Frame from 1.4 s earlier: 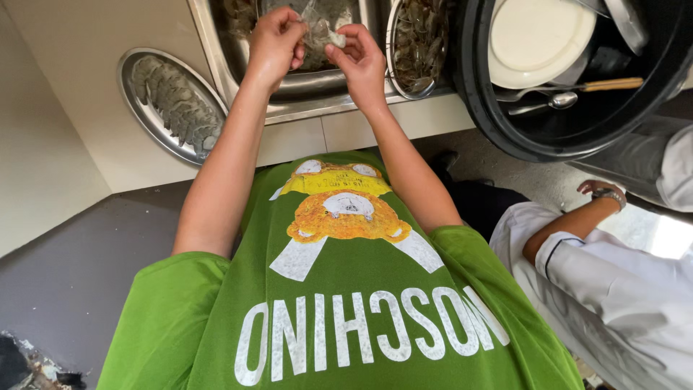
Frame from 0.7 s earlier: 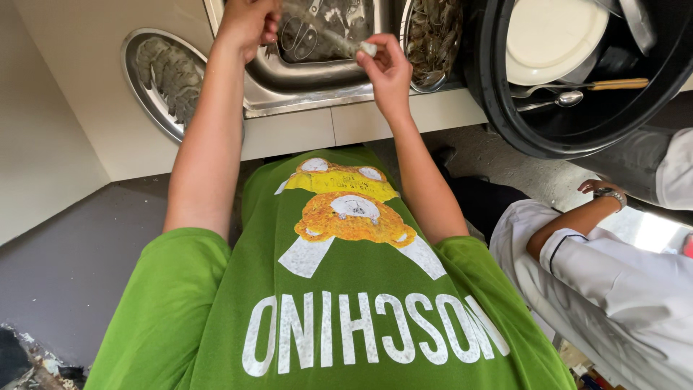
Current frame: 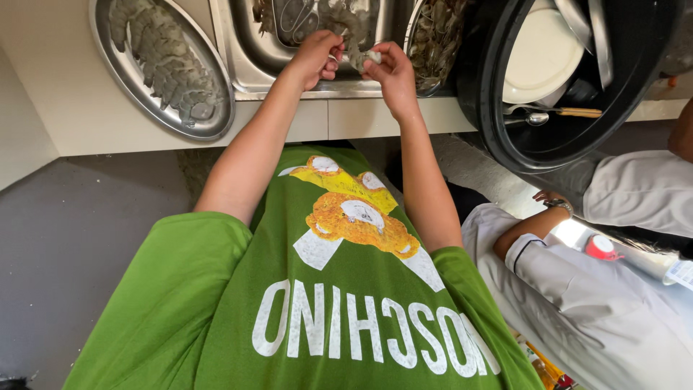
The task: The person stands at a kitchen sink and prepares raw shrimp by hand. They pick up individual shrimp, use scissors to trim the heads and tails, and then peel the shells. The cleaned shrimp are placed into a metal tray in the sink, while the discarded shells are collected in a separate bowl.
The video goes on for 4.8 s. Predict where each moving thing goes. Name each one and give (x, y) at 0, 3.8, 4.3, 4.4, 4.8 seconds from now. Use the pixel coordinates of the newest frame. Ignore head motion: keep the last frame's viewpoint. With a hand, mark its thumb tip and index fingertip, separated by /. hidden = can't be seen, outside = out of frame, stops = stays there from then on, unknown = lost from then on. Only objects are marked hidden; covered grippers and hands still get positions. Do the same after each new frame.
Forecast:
raw shrimp: (362, 56) hidden (382, 2) (382, 6) (381, 15)
metal scissors: (304, 15) hidden hidden (295, 22) (345, 19)
right hand: (368, 61)/(372, 52) outside outside outside (397, 8)/(386, 4)

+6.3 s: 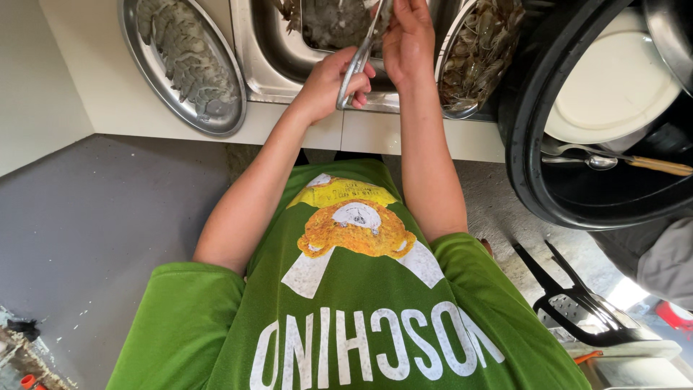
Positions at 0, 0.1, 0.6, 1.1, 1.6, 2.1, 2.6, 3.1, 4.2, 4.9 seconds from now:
raw shrimp: (386, 15) (385, 16) (387, 20) (387, 16) (397, 38) (402, 63) (416, 76) (429, 73) (417, 55) (441, 76)
metal scissors: (361, 54) (361, 55) (352, 29) hidden hidden hidden hidden hidden hidden hidden
left hand: (365, 80)/(368, 76) (366, 79)/(367, 76) (365, 24)/(349, 35) (380, 6)/(369, 19) (396, 36)/(387, 31) (399, 80)/(388, 68) (416, 91)/(408, 81) (424, 74)/(415, 73) (416, 61)/(409, 62) (428, 37)/(424, 53)
right hand: outside outside (401, 5)/(393, 2) (399, 12)/(390, 10) (405, 32)/(404, 34) (405, 53)/(417, 42) (434, 75)/(409, 81) (441, 71)/(426, 72) (415, 52)/(410, 53) (445, 81)/(435, 68)

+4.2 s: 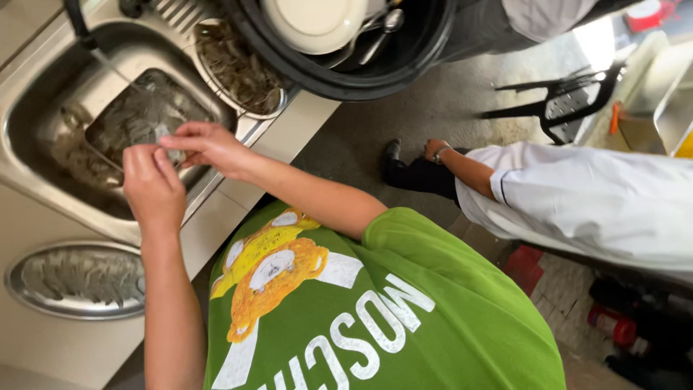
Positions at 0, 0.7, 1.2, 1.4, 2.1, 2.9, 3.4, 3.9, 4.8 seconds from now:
raw shrimp: (166, 142) (194, 136) (195, 137) (189, 133) (197, 111) (143, 128) (152, 125) (148, 129) (170, 181)
left hand: (159, 151)/(159, 154) (146, 131)/(160, 140) (169, 133)/(171, 139) (172, 141)/(167, 140) (152, 104)/(150, 117) (126, 125)/(139, 130) unknown
right hand: (167, 140)/(172, 141) (202, 134)/(190, 134) (200, 139)/(200, 139) (198, 131)/(186, 119) (204, 109)/(195, 94) (150, 114)/(144, 111) (157, 101)/(156, 100) (154, 121)/(147, 96) (168, 174)/(178, 167)

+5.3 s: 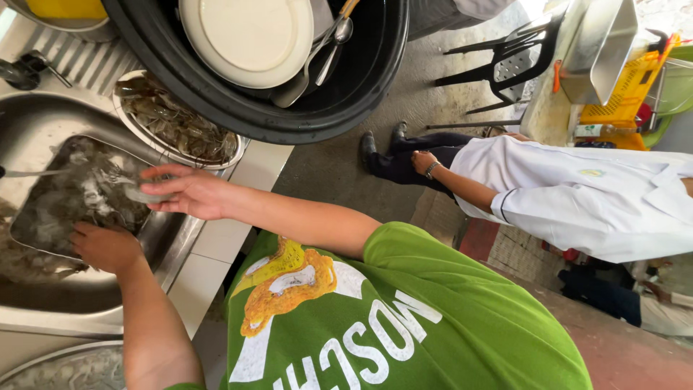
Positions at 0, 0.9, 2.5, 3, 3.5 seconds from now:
raw shrimp: (145, 194) (151, 163) (150, 179) (153, 181) (149, 187)
metal scissors: hidden (157, 219) (165, 232) (161, 234) (155, 236)
left hand: (114, 224)/(82, 226) (173, 231)/(171, 224) (183, 241)/(175, 247) (180, 242)/(177, 246) (177, 247)/(177, 245)
right hand: (153, 185)/(147, 178) (155, 143)/(148, 143) (147, 162)/(143, 165) (145, 170)/(144, 172) (141, 182)/(136, 179)

